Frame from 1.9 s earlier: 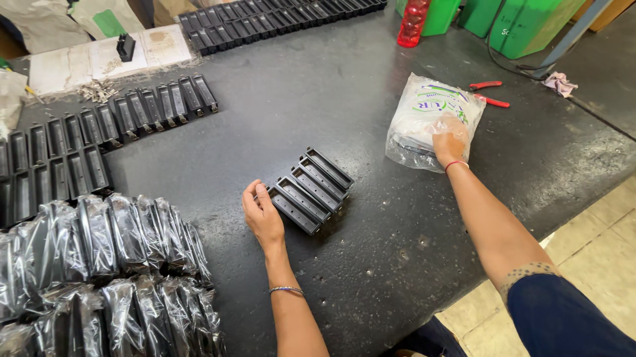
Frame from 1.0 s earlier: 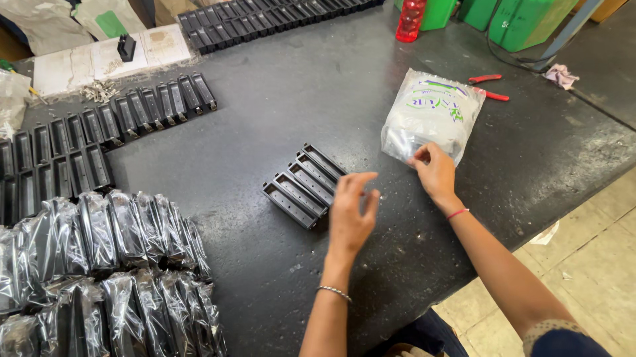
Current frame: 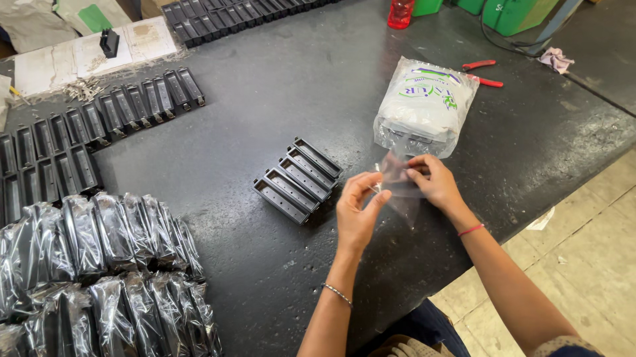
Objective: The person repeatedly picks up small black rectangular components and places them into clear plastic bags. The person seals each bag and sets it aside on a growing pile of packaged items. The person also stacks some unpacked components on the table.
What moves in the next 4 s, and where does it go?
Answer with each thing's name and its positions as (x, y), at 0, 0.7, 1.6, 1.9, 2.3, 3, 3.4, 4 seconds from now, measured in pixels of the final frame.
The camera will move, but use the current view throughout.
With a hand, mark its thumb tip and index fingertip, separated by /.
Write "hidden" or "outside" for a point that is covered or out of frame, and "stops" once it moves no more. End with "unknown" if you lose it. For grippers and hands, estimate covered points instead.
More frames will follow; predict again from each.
small clear plastic bag: (396, 182) (340, 192) (327, 176) (298, 187) (291, 200) (304, 186) (325, 242) (330, 234)
small clear plastic bag: (402, 201) (378, 204) hidden hidden hidden hidden hidden hidden
left hand: (388, 193)/(380, 176) (305, 177)/(289, 167) (303, 176)/(271, 164) (269, 184)/(241, 177) (263, 194)/(233, 176) (294, 179)/(249, 162) (296, 188)/(294, 184) (299, 184)/(300, 185)
right hand: (409, 171)/(410, 163) (385, 186)/(378, 179) (415, 92)/(434, 94) (396, 109)/(415, 86) (339, 218)/(314, 161) (321, 186)/(317, 186) (322, 200)/(316, 198) (312, 187)/(310, 186)

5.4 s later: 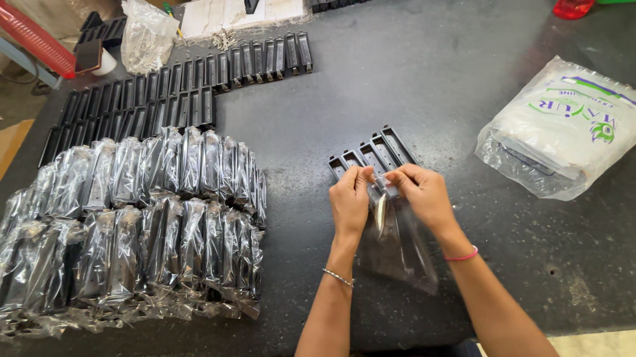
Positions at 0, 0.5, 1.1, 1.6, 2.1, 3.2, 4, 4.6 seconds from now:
small clear plastic bag: (396, 236) (392, 230) (405, 243) (392, 223) (414, 220) (386, 180) (327, 172) (311, 186)
left hand: (365, 167)/(369, 175) (371, 163)/(372, 178) (369, 166)/(377, 175) (342, 161)/(341, 180) (400, 178)/(409, 189) (336, 163)/(337, 168) (378, 203)/(371, 147) (331, 171)/(332, 155)
right hand: (391, 173)/(387, 179) (399, 167)/(396, 180) (399, 173)/(392, 184) (423, 159)/(413, 179) (417, 204)/(408, 190) (369, 222)/(370, 164) (372, 205)/(362, 166) (426, 188)/(417, 169)

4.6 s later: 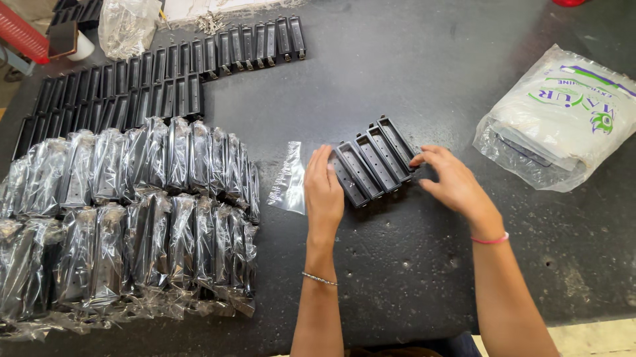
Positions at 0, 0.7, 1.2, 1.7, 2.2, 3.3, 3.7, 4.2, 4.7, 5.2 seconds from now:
black rectangular plastic component: (399, 143) (416, 138) (374, 178) (348, 157) (357, 142) (401, 118) (395, 122) (359, 141) (322, 156) (349, 159)
small clear plastic bag: (306, 179) (302, 179) (315, 175) (328, 158) (364, 135) (404, 115) (377, 123) (361, 137) (338, 145) (363, 147)
left hand: (327, 164)/(327, 147) (332, 161)/(332, 144) (336, 160)/(335, 143) (371, 164)/(366, 141) (387, 171)/(388, 144) (375, 160)/(359, 153) (374, 161)/(367, 161) (366, 160)/(366, 156) (340, 155)/(341, 154) (362, 160)/(367, 154)
right hand: (424, 180)/(415, 161) (442, 140)/(446, 140) (407, 164)/(405, 166) (381, 175)/(378, 174) (379, 174)/(384, 182) (413, 167)/(415, 155) (406, 163)/(410, 161) (383, 178)/(384, 168) (420, 150)/(447, 106) (373, 179)/(381, 163)

